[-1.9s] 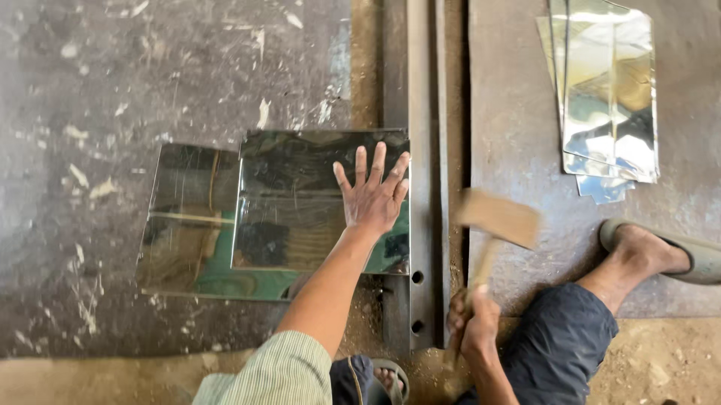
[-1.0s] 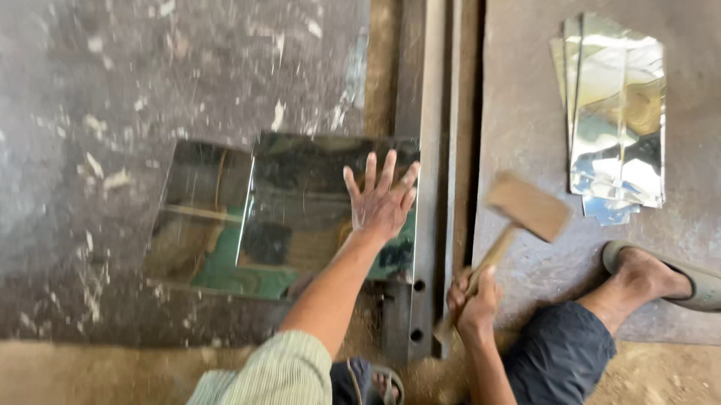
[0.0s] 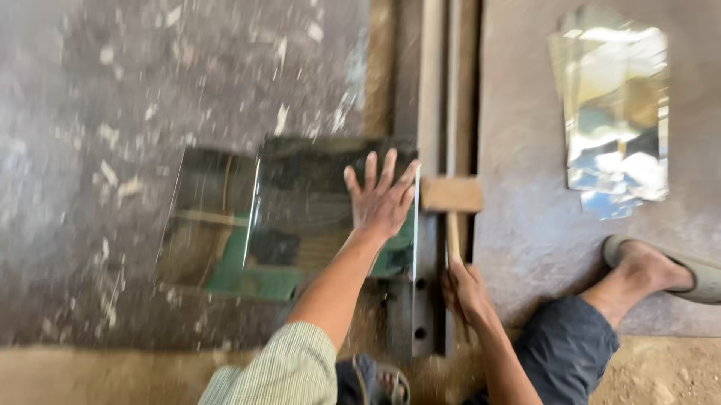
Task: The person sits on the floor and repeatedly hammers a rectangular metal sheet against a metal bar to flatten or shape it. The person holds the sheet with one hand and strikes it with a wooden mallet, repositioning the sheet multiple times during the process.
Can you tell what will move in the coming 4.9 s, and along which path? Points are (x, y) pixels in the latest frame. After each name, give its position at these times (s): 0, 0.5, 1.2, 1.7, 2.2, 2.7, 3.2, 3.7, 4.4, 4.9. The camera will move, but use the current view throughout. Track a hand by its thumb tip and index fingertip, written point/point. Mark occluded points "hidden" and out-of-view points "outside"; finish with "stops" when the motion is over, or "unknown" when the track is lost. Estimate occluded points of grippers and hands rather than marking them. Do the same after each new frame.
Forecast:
wooden mallet: (452, 216) (499, 294) (492, 299) stops
shiny rectangular metal sheet: (332, 206) (338, 214) (322, 223) (560, 271) (677, 132) stops
shiny rectangular metal sheet: (211, 220) (211, 220) (211, 220) (211, 220) (211, 220) (211, 220) (250, 229) (299, 260) (350, 240) (350, 239)
left hand: (413, 189)/(416, 161) (381, 213)/(379, 199) (300, 267)/(300, 272) (393, 313)/(407, 279) (312, 313)/(319, 288) (264, 299)/(258, 289) (256, 260)/(264, 257) (250, 301)/(267, 303) (299, 299)/(301, 301) (389, 269)/(421, 221)
right hand: (454, 258)/(452, 287) (484, 321)/(477, 331) (469, 288)/(428, 277) (568, 369)/(550, 360) outside/(720, 211) (408, 338)/(395, 341) (346, 270)/(332, 275) (370, 298)/(365, 292) (415, 290)/(419, 286) (415, 277)/(416, 280)

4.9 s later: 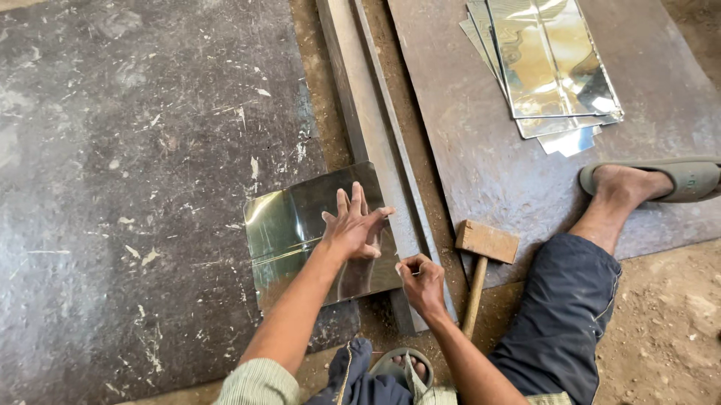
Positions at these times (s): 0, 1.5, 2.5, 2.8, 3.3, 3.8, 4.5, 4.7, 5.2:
wooden mallet: (483, 259) (435, 262) (451, 275) (474, 262) (455, 250) (429, 246) (461, 162) (406, 173) (425, 179)
right hand: (397, 257)/(400, 261) (444, 324)/(449, 345) (438, 318)/(436, 332) (446, 313)/(439, 328) (442, 309)/(433, 328) (437, 297)/(435, 322) (434, 227)/(431, 255) (418, 229)/(426, 249) (432, 239)/(433, 265)

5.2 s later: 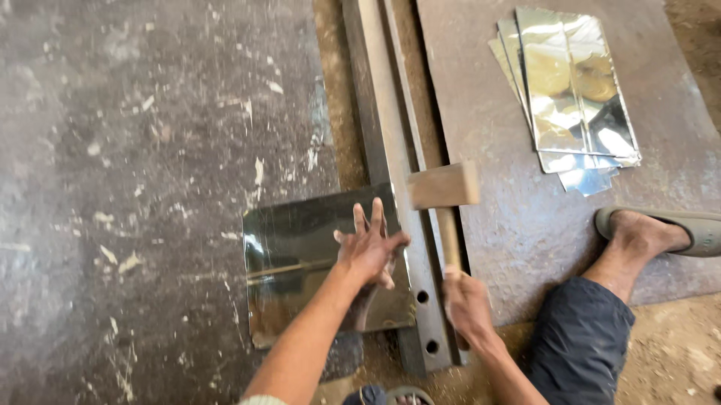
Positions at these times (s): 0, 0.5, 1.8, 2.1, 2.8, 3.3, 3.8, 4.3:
wooden mallet: (445, 206) (525, 203) (445, 275) (512, 244) (506, 300) (432, 280) (443, 284) (510, 243)
left hand: (385, 294)/(404, 239) (388, 290)/(407, 237) (386, 295)/(407, 244) (388, 292)/(378, 213) (389, 292)/(378, 214) (388, 292)/(377, 214) (385, 290)/(387, 217) (397, 281)/(387, 215)
right hand: (448, 272)/(446, 300) (472, 256)/(460, 273) (449, 329)/(454, 356) (457, 309)/(450, 326) (462, 336)/(458, 350) (448, 350)/(456, 354) (459, 345)/(465, 362) (461, 299)/(448, 314)

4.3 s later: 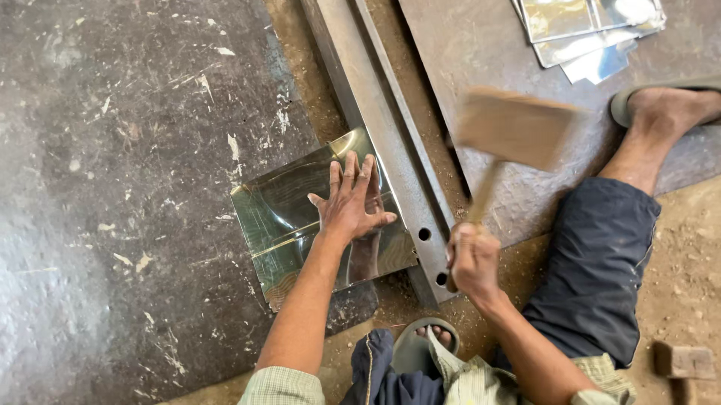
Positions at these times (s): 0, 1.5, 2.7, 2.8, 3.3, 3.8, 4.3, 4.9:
wooden mallet: (504, 155) (449, 217) (501, 174) (437, 185) (444, 159) (491, 130) (468, 117) (430, 145)
left hand: (395, 221)/(370, 157) (394, 226)/(368, 161) (397, 222)/(370, 158) (393, 224)/(369, 160) (396, 222)/(368, 157) (396, 218)/(368, 154) (395, 221)/(367, 156) (397, 170)/(363, 150)
right hand: (460, 226)/(449, 243) (465, 279)/(461, 303) (474, 233)/(465, 260) (455, 239)/(457, 269) (458, 215)/(454, 238) (464, 192)/(454, 218) (454, 180)/(447, 203) (448, 213)/(451, 235)

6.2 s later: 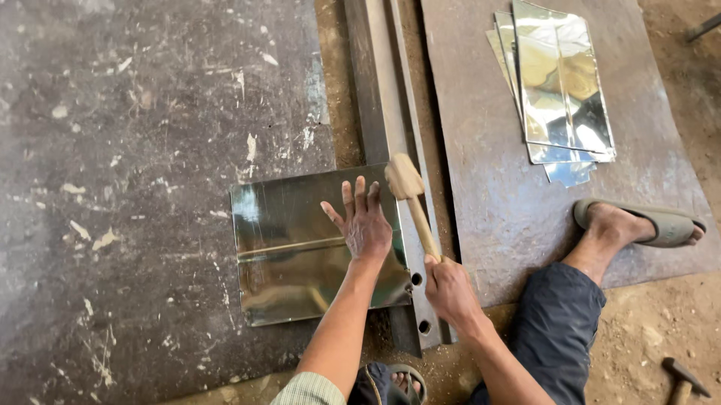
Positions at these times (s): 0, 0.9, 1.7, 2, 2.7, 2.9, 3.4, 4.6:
wooden mallet: (411, 197) (439, 242) (459, 296) (443, 272) (448, 267) (459, 266) (479, 266) (439, 237)
left hand: (374, 206)/(373, 185) (369, 206)/(369, 186) (370, 202)/(369, 188) (407, 217)/(397, 191) (401, 212)/(400, 206) (400, 211)/(400, 203) (401, 210)/(400, 203) (393, 209)/(388, 181)
right hand: (430, 262)/(433, 278) (449, 319)/(449, 337) (452, 351)/(452, 363) (456, 333)/(449, 361) (457, 328)/(446, 347) (456, 326)/(445, 348) (457, 325)/(446, 343) (459, 294)/(449, 311)

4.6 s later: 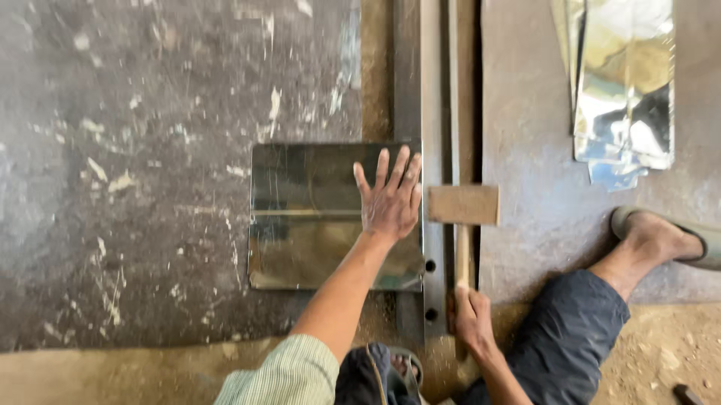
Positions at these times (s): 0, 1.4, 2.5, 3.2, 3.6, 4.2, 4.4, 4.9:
wooden mallet: (463, 225) (515, 221) hidden (511, 239) (511, 239) (497, 257) (443, 282) (447, 280)
shiny rectangular metal sheet: (336, 216) (334, 214) (372, 161) (354, 180) (356, 180) stops
left hand: (417, 188)/(416, 158) (417, 182)/(410, 150) (327, 207)/(311, 200) (315, 199)/(297, 179) (391, 245)/(420, 200) (389, 250)/(412, 203) (387, 248)/(411, 201) (388, 246)/(413, 197)
right hand: (473, 286)/(460, 302) (506, 254)/(490, 272) unknown

